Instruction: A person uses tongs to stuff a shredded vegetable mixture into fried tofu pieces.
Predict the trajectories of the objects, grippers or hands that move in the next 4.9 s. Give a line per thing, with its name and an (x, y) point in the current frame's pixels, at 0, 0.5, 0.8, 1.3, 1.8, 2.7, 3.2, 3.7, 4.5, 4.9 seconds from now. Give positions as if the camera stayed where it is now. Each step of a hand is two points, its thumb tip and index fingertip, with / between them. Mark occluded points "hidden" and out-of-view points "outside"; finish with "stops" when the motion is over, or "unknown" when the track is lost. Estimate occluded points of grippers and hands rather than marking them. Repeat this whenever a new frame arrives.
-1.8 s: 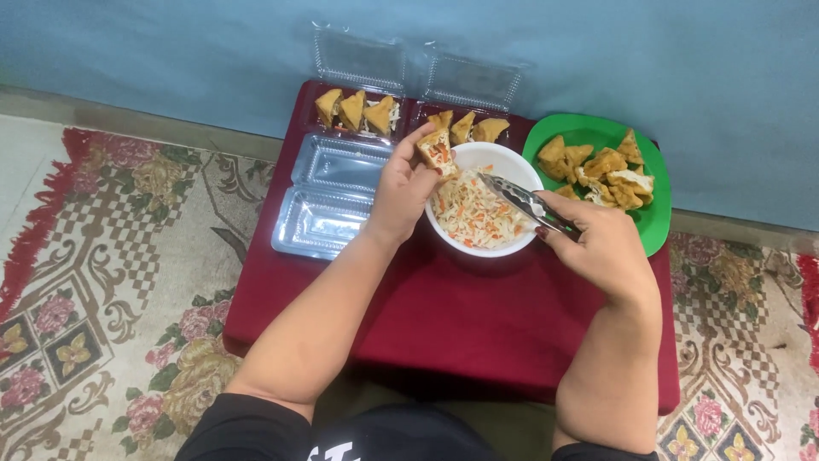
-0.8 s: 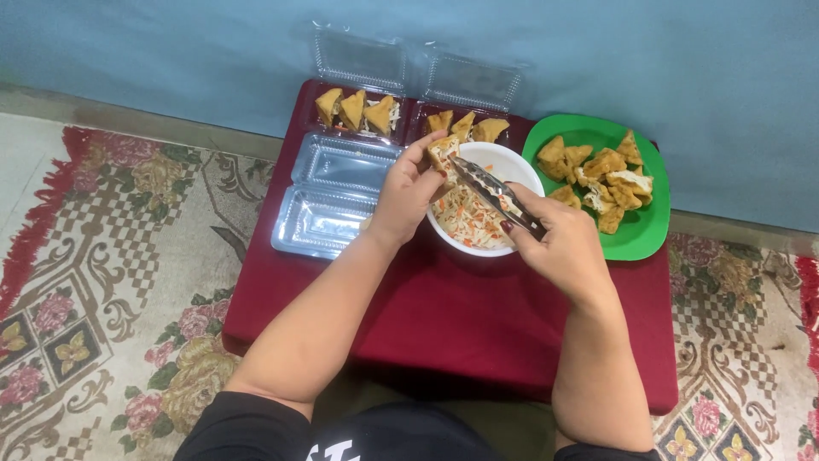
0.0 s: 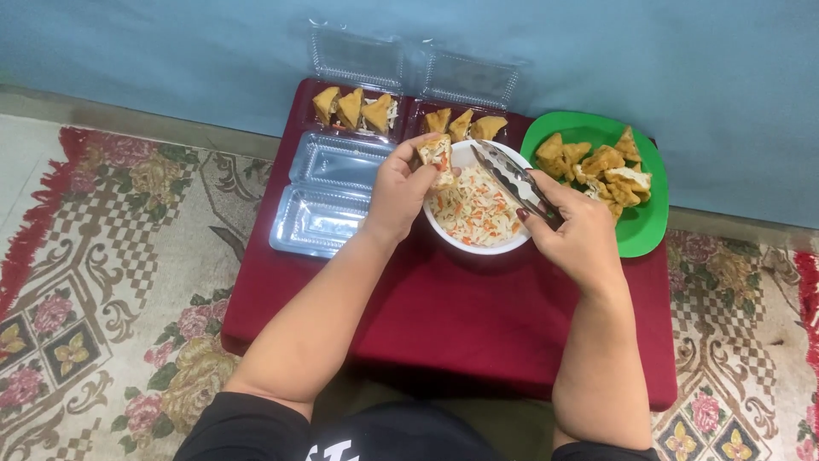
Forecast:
metal tongs with black grips: (517, 183) (519, 185) (513, 201) (520, 234) (516, 226) (507, 207) (498, 199) (522, 189) (518, 230) (512, 228)
slit fried tofu piece with filling: (436, 160) (437, 165) (434, 162) (436, 155) (438, 157) (453, 167) (453, 165) (445, 167) (436, 159) (436, 159)
left hand: (443, 174)/(445, 138) (440, 169)/(445, 143) (442, 171)/(441, 144) (443, 176)/(442, 136) (434, 171)/(438, 133) (437, 181)/(454, 138) (435, 174)/(455, 140) (439, 181)/(449, 147) (423, 158)/(441, 133) (421, 158)/(438, 130)
right hand: (519, 215)/(530, 178) (524, 219)/(533, 179) (526, 233)/(525, 190) (540, 251)/(514, 217) (537, 242)/(515, 213) (524, 234)/(516, 197) (513, 228)/(509, 190) (527, 221)/(533, 180) (534, 250)/(520, 214) (532, 256)/(515, 218)

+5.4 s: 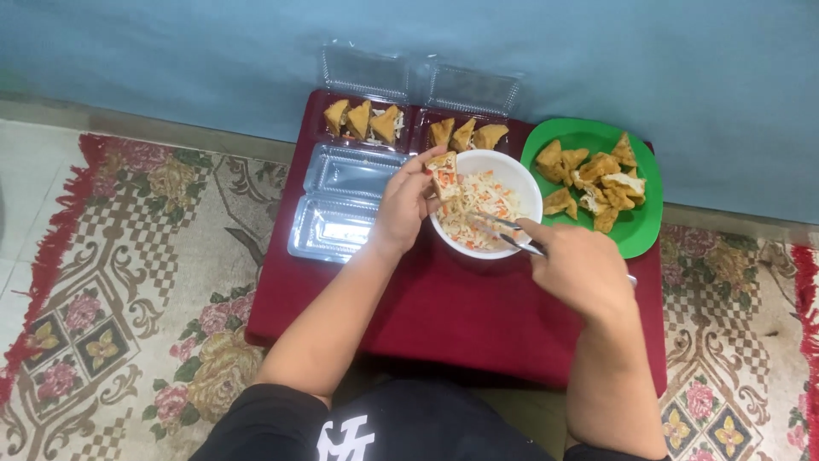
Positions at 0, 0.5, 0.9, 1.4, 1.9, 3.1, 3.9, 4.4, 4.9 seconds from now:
metal tongs with black grips: (514, 236) (497, 234) (488, 227) (516, 218) (489, 214) (504, 220) (501, 211) (521, 197) (497, 208)
left hand: (427, 178)/(443, 150) (424, 190)/(433, 155) (422, 187)/(427, 154) (424, 188)/(431, 152) (424, 188)/(428, 154) (422, 185)/(417, 156) (425, 186)/(427, 160) (422, 183)/(433, 158) (423, 181)/(434, 161)
right hand: (537, 259)/(521, 226) (514, 257)/(500, 224) (508, 252)/(492, 221) (537, 251)/(526, 208) (509, 244)/(502, 204) (525, 246)/(515, 212) (525, 233)/(508, 198) (547, 226)/(534, 187) (517, 234)/(504, 196)

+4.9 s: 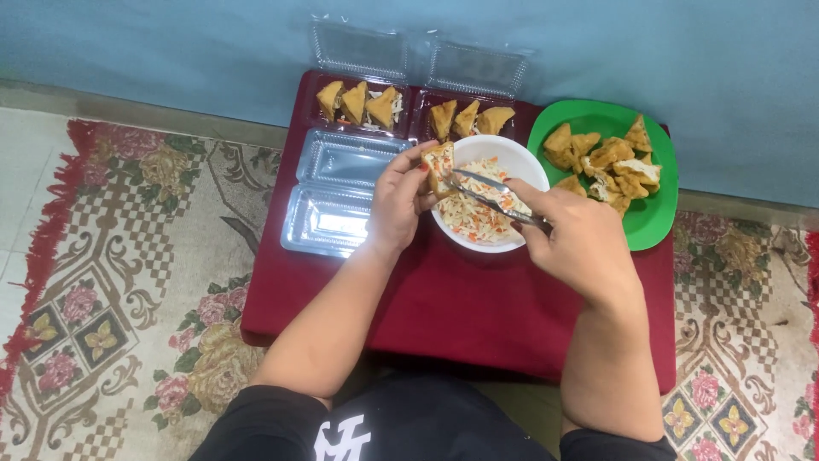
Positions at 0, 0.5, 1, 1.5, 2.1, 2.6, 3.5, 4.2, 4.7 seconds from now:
metal tongs with black grips: (502, 200) (528, 202) (520, 223) (487, 209) (527, 202) (504, 215) (511, 210) (487, 196) (517, 204)
slit fried tofu piece with filling: (439, 168) (439, 168) (435, 171) (424, 161) (435, 168) (432, 167) (433, 167) (434, 166) (428, 162)
left hand: (423, 169)/(435, 147) (441, 177)/(435, 149) (437, 182)/(432, 147) (420, 165)/(419, 138) (420, 168)/(432, 139) (416, 170)/(427, 143) (418, 170)/(427, 146) (419, 169)/(429, 141) (432, 173)/(425, 142)
right hand: (523, 228)/(509, 186) (554, 239)/(546, 190) (542, 253)/(527, 212) (510, 232)/(498, 199) (558, 231)/(537, 187) (528, 241)/(512, 202) (542, 229)/(517, 197) (500, 229)/(497, 186) (529, 243)/(530, 203)

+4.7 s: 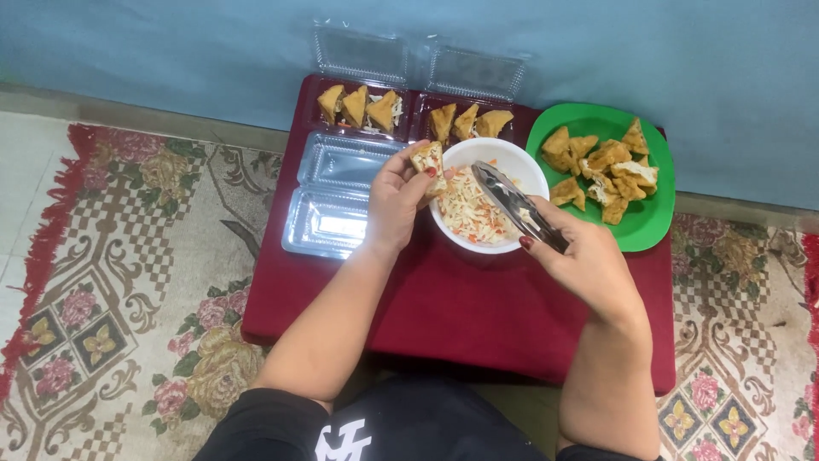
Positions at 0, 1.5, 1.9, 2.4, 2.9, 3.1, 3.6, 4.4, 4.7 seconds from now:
metal tongs with black grips: (517, 206) (493, 205) (516, 208) (497, 203) (509, 201) (516, 200) (506, 207) (507, 203) (495, 202)
right hand: (529, 245)/(529, 206) (517, 232)/(505, 198) (542, 238)/(531, 199) (518, 236)/(510, 196) (534, 231)/(523, 195) (536, 236)/(528, 192) (527, 232)/(517, 198) (525, 233)/(517, 193) (511, 234)/(503, 193)

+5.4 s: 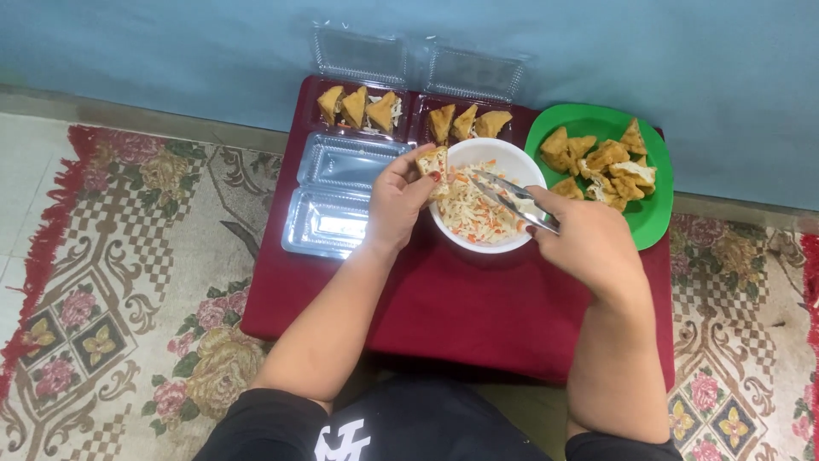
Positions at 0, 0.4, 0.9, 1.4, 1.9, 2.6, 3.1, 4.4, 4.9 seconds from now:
metal tongs with black grips: (518, 201) (501, 189) (509, 195) (513, 189) (495, 195) (528, 206) (532, 208) (536, 236) (541, 228)
right hand: (541, 235)/(530, 193) (529, 221)/(517, 183) (536, 223)/(524, 188) (530, 226)/(519, 180) (508, 232)/(505, 190) (524, 242)/(533, 221) (532, 243)/(541, 201) (555, 241)/(558, 241) (580, 260)/(559, 225)

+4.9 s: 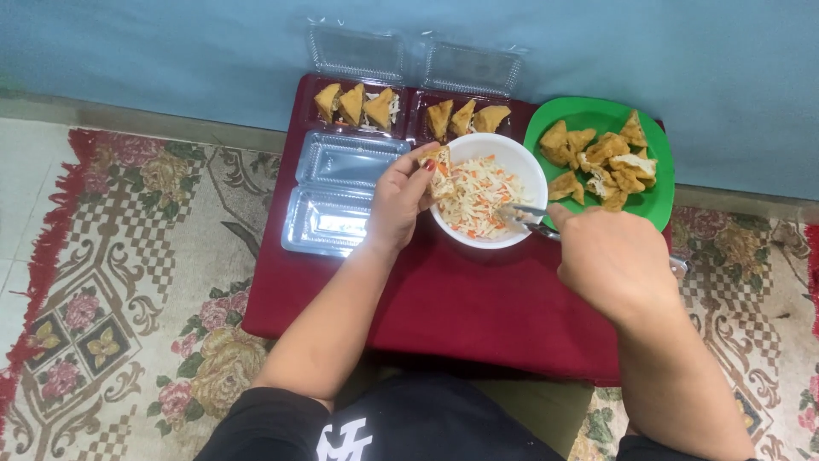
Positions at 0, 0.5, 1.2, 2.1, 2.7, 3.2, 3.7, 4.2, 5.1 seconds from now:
metal tongs with black grips: (540, 223) (524, 189) (519, 195) (519, 203) (499, 206) (528, 214) (529, 215) (542, 201) (542, 201)
left hand: (432, 164)/(437, 147) (432, 165)/(435, 146) (434, 164)/(435, 146) (428, 166)/(438, 145) (431, 169)/(438, 146) (437, 170)/(437, 148) (437, 175)/(435, 149) (438, 180)/(437, 149) (442, 186)/(433, 151)
right hand: (579, 254)/(558, 219) (557, 225)/(537, 181) (545, 222)/(547, 201) (543, 239)/(533, 192) (517, 245)/(510, 195) (548, 256)/(547, 203) (549, 265)/(549, 212) (532, 239)/(559, 195) (532, 236)/(560, 195)

